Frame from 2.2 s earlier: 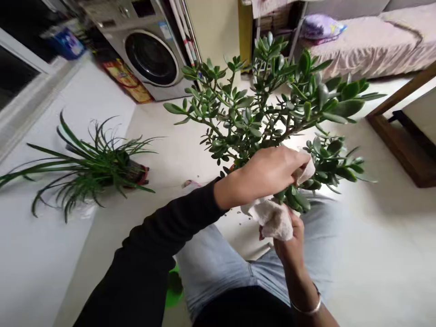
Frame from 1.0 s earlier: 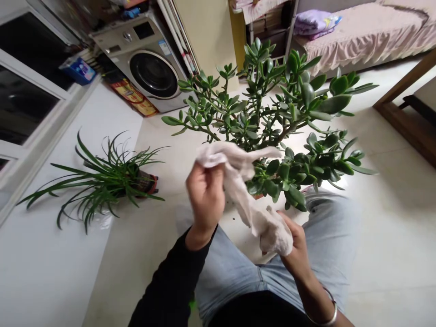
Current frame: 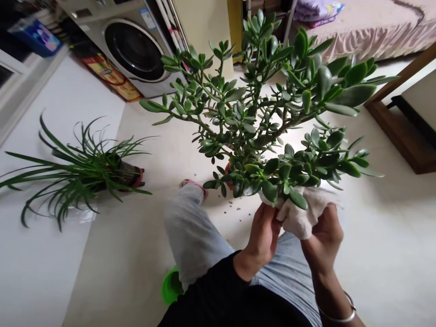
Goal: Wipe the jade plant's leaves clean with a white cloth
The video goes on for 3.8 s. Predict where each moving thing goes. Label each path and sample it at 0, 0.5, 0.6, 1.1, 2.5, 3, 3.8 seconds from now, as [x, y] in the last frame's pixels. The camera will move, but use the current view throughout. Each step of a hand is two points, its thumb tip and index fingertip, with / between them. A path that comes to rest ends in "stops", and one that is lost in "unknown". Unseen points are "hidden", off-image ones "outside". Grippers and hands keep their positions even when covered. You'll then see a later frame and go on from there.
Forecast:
white cloth: [301, 213] [296, 206] [297, 205] [293, 206] [295, 209] [293, 207] [301, 197]
left hand: [276, 199]/[279, 199] [281, 202]/[286, 212] [281, 202]/[286, 212] [279, 191]/[285, 196] [282, 193]/[285, 202] [283, 195]/[286, 202] [286, 192]/[287, 191]
right hand: [290, 214]/[305, 205] [287, 199]/[295, 198] [287, 200]/[295, 196] [286, 202]/[288, 189] [283, 207]/[289, 192] [284, 201]/[288, 195] [294, 211]/[295, 222]

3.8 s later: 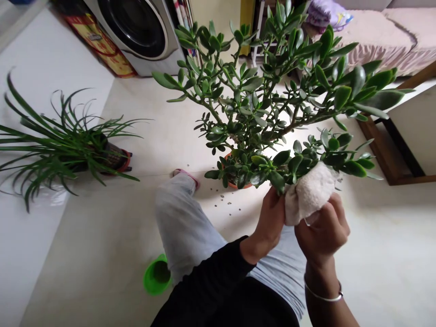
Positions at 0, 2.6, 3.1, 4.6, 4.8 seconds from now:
white cloth: [309, 193] [230, 199] [228, 188] [229, 182] [227, 185]
left hand: [295, 187]/[293, 187] [211, 188]/[212, 187] [221, 180]/[218, 172] [226, 176]/[225, 174] [222, 178]/[226, 176]
right hand: [299, 206]/[302, 216] [236, 203]/[240, 189] [224, 187]/[229, 175] [227, 182]/[230, 194] [225, 183]/[226, 192]

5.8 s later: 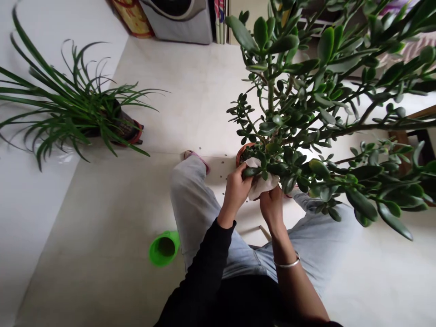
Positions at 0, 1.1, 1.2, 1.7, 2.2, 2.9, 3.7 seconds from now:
left hand: [254, 173]/[257, 166] [246, 173]/[242, 172] [238, 172]/[235, 173] [255, 170]/[253, 171] [252, 174]/[252, 181] [254, 173]/[252, 181] [249, 172]/[245, 176]

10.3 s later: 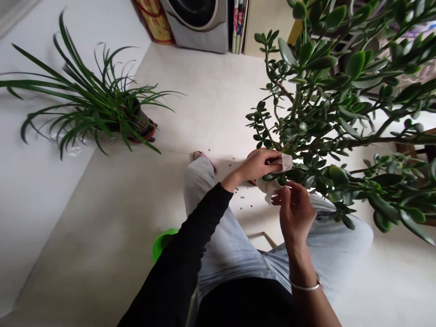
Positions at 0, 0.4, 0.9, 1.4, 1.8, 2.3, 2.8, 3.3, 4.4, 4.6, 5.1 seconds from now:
white cloth: [271, 185] [272, 187] [256, 179] [276, 184] [278, 178] [277, 181] [282, 186] [255, 206] [280, 179] [280, 181] [283, 182]
right hand: [283, 188]/[284, 187] [260, 202]/[279, 196] [262, 212]/[258, 210] [285, 203]/[294, 188] [276, 198]/[278, 187] [276, 200]/[281, 184] [278, 211]/[285, 192] [274, 216]/[274, 214] [284, 193]/[285, 184] [284, 193]/[286, 186] [281, 192]/[283, 187]

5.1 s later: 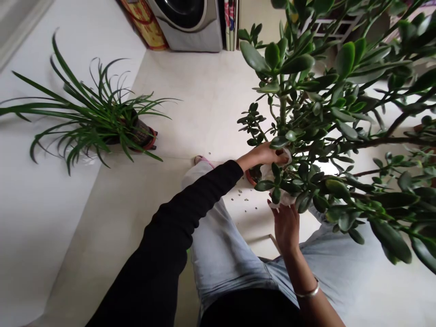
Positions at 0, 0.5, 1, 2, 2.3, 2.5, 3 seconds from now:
left hand: [285, 161]/[281, 159] [290, 163]/[287, 158] [285, 160]/[283, 161] [282, 163]/[281, 161] [280, 162]/[278, 161] [278, 160]/[276, 159] [264, 163]/[266, 167]
right hand: [279, 203]/[282, 197] [280, 200]/[284, 197] [282, 202]/[285, 197] [283, 202]/[285, 195] [282, 204]/[284, 197] [283, 204]/[286, 196] [296, 206]/[288, 195]

